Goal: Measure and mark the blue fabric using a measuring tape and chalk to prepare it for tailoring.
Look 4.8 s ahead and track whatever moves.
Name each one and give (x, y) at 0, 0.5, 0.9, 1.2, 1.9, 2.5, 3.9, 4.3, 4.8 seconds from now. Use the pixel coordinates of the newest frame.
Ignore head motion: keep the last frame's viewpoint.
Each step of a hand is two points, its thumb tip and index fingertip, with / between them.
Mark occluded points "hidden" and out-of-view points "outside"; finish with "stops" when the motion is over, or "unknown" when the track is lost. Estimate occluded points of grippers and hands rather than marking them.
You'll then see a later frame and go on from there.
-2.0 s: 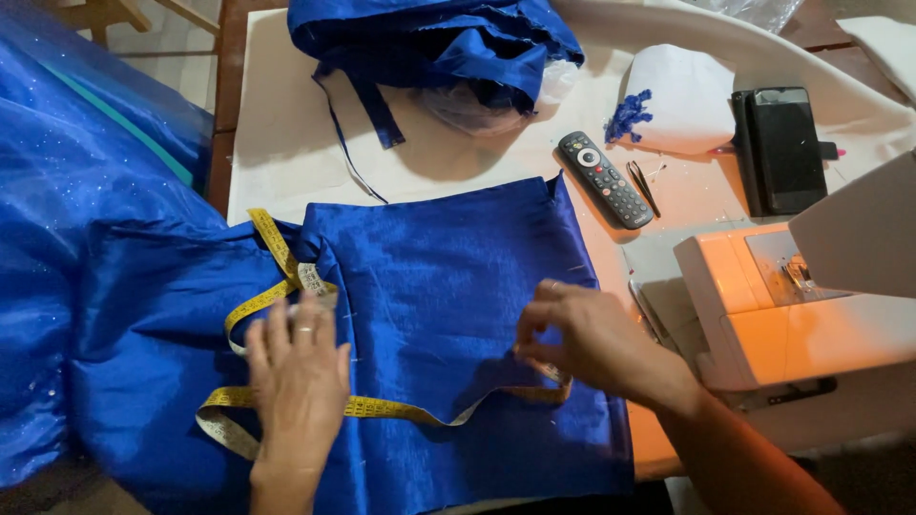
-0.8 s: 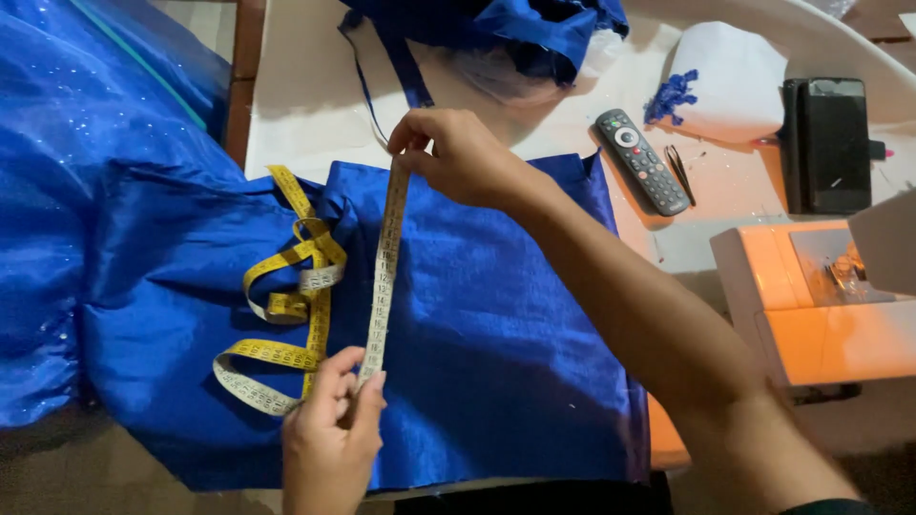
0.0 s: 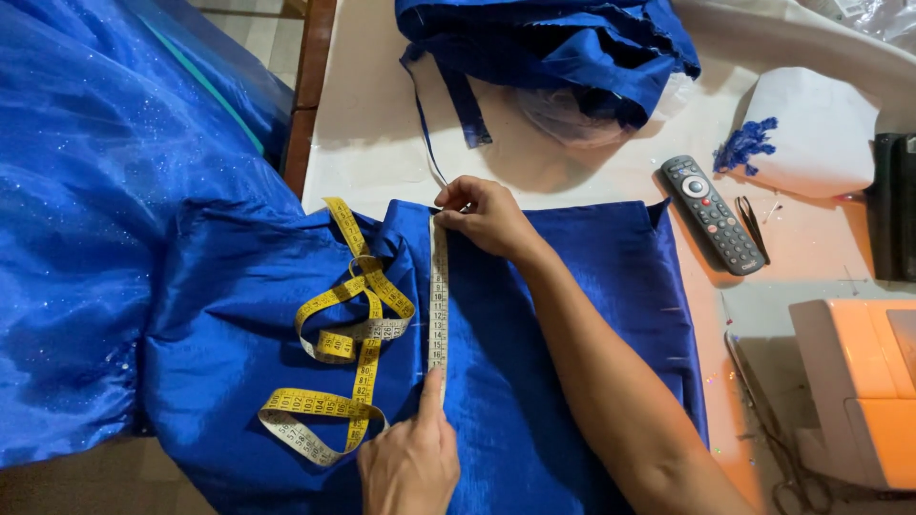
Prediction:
yellow and white measuring tape: (366, 365) (369, 364) (369, 364) (370, 363) (372, 362) hidden (484, 458) (483, 459) (476, 460)
left hand: (443, 413)/(438, 363) (438, 416)/(433, 360) (445, 413)/(433, 363) (446, 413)/(435, 363) (442, 403)/(430, 351) (441, 402)/(435, 351) (706, 413)/(703, 386) (698, 407)/(704, 391) (693, 412)/(698, 394)
right hand: (436, 219)/(438, 206) (433, 222)/(437, 207) (433, 222)/(437, 209) (435, 222)/(437, 209) (434, 206)/(443, 199) (448, 209)/(454, 199) (636, 210)/(629, 193) (640, 206)/(630, 200) (624, 205)/(631, 201)

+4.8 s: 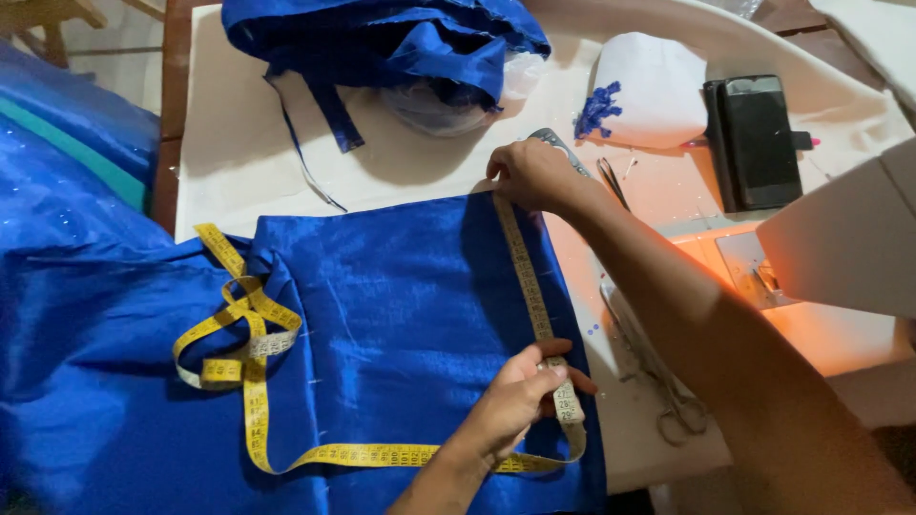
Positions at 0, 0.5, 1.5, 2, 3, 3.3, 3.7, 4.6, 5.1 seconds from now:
yellow and white measuring tape: (372, 455) (363, 453) (360, 454) (358, 452) (382, 445) (383, 450) (374, 455) (365, 389) (384, 383)
left hand: (565, 367)/(574, 349) (591, 388)/(599, 378) (593, 404)/(601, 394) (556, 410)/(565, 357) (271, 475)/(314, 454) outside/(321, 500) (551, 479)/(552, 442) (558, 475)/(580, 423) (549, 389)/(559, 343)
right hand: (488, 185)/(496, 179) (495, 183)/(497, 178) (499, 184)/(497, 178) (503, 186)/(494, 174) (500, 182)/(498, 174) (507, 192)/(499, 173) (514, 185)/(492, 176) (507, 183)/(498, 177) (507, 184)/(497, 176)

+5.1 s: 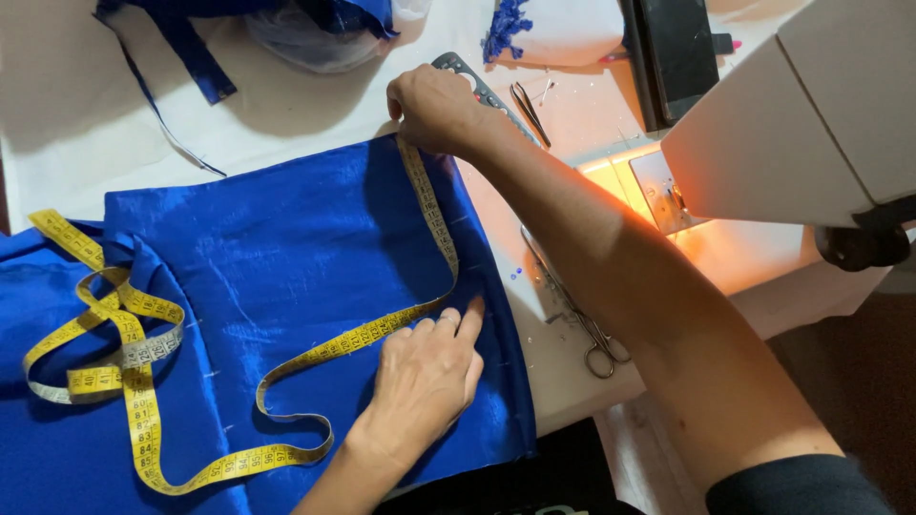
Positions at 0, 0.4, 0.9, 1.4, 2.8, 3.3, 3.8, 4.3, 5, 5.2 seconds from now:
yellow and white measuring tape: (293, 363) (293, 366) (296, 363) (296, 364) (265, 457) (264, 457) (252, 461) (144, 353) stops
left hand: (471, 343)/(478, 294) (477, 318)/(473, 264) (478, 319)/(473, 266) (441, 314)/(424, 296) (466, 365)/(471, 338) (466, 364)/(471, 337) (392, 309)/(406, 292) (471, 335)/(494, 312) (503, 387)/(484, 291) (499, 417)/(481, 288)
right hand: (412, 124)/(400, 116) (413, 126)/(401, 117) (411, 133)/(401, 117) (420, 123)/(403, 115) (417, 120)/(399, 118) (413, 119)/(399, 118) (405, 107)/(401, 103) (418, 135)/(428, 137) (560, 399)/(537, 404) (556, 431)/(525, 426)

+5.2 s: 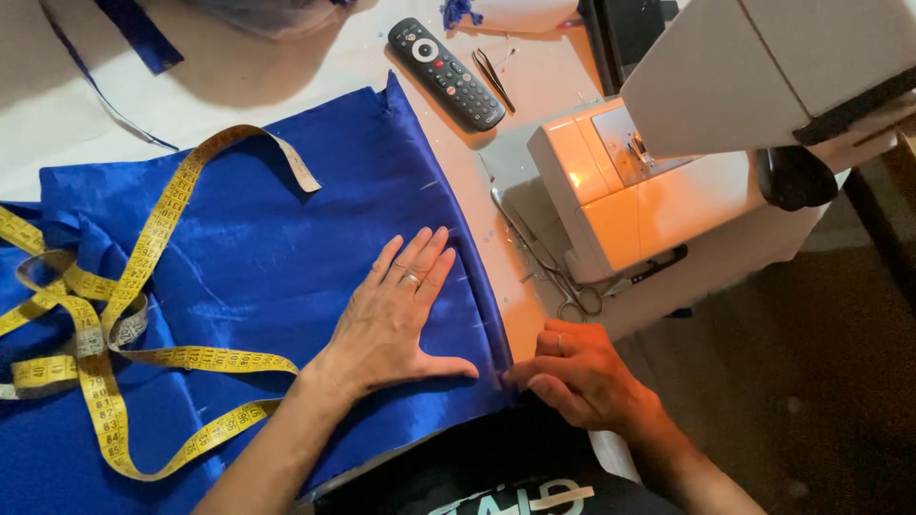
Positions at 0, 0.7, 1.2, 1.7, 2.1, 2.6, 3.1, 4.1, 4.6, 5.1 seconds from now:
left hand: (478, 377)/(453, 252) (475, 376)/(451, 252) (472, 368)/(446, 252) (469, 330)/(439, 230) (466, 330)/(439, 235) (435, 230)/(414, 149) (441, 238)/(408, 142) (446, 205)/(389, 111) (435, 164)/(349, 72) (438, 161)/(364, 72)
right hand: (534, 378)/(504, 380) (483, 303)/(475, 281) (472, 218)/(473, 215) (409, 115)/(402, 110) (425, 107)/(409, 118) (446, 199)/(427, 178) (416, 225)/(411, 177) (473, 294)/(444, 284) (487, 319)/(455, 296) (487, 324)/(454, 298)

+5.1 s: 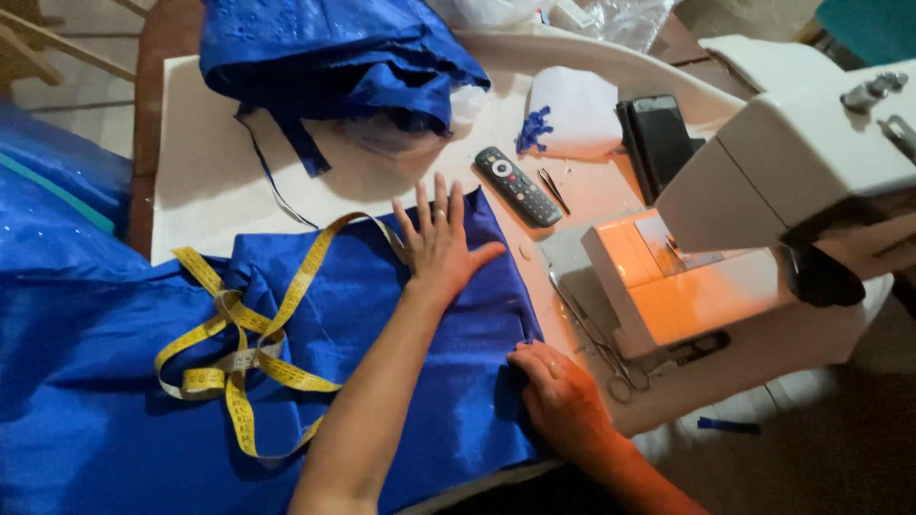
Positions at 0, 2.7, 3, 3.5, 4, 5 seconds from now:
yellow and white measuring tape: (243, 358) (243, 358) (243, 358) (243, 358) (243, 358) (335, 433)
left hand: (504, 248)/(456, 182) (490, 262)/(491, 234) (499, 395)/(500, 359) outside/(385, 494) (384, 431)/(382, 411) (578, 508)/outside
right hand: (539, 385)/(512, 357) (601, 428)/(563, 354) (525, 264)/(523, 244) (520, 260)/(531, 258) (477, 237)/(474, 231) outside/(526, 457)

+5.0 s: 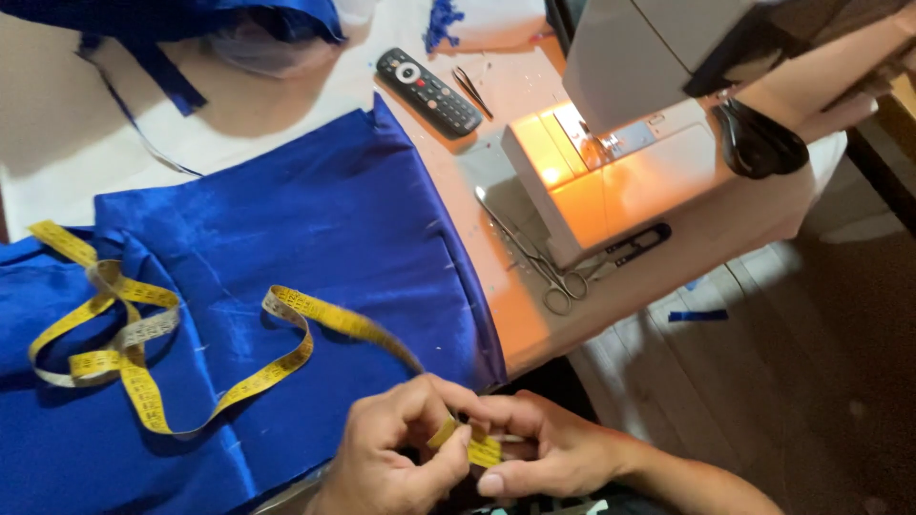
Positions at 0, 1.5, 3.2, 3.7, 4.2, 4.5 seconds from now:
yellow and white measuring tape: (236, 393) (245, 392) (201, 417) (162, 425) (118, 434) (118, 434)
left hand: (472, 432)/(437, 451) (466, 369)/(479, 380) (296, 377)/(281, 334) (155, 485)/(116, 439) outside/(183, 498) outside/(171, 491)
right hand: (484, 488)/(432, 386) (494, 423)/(495, 438) (462, 450)/(471, 453) unknown

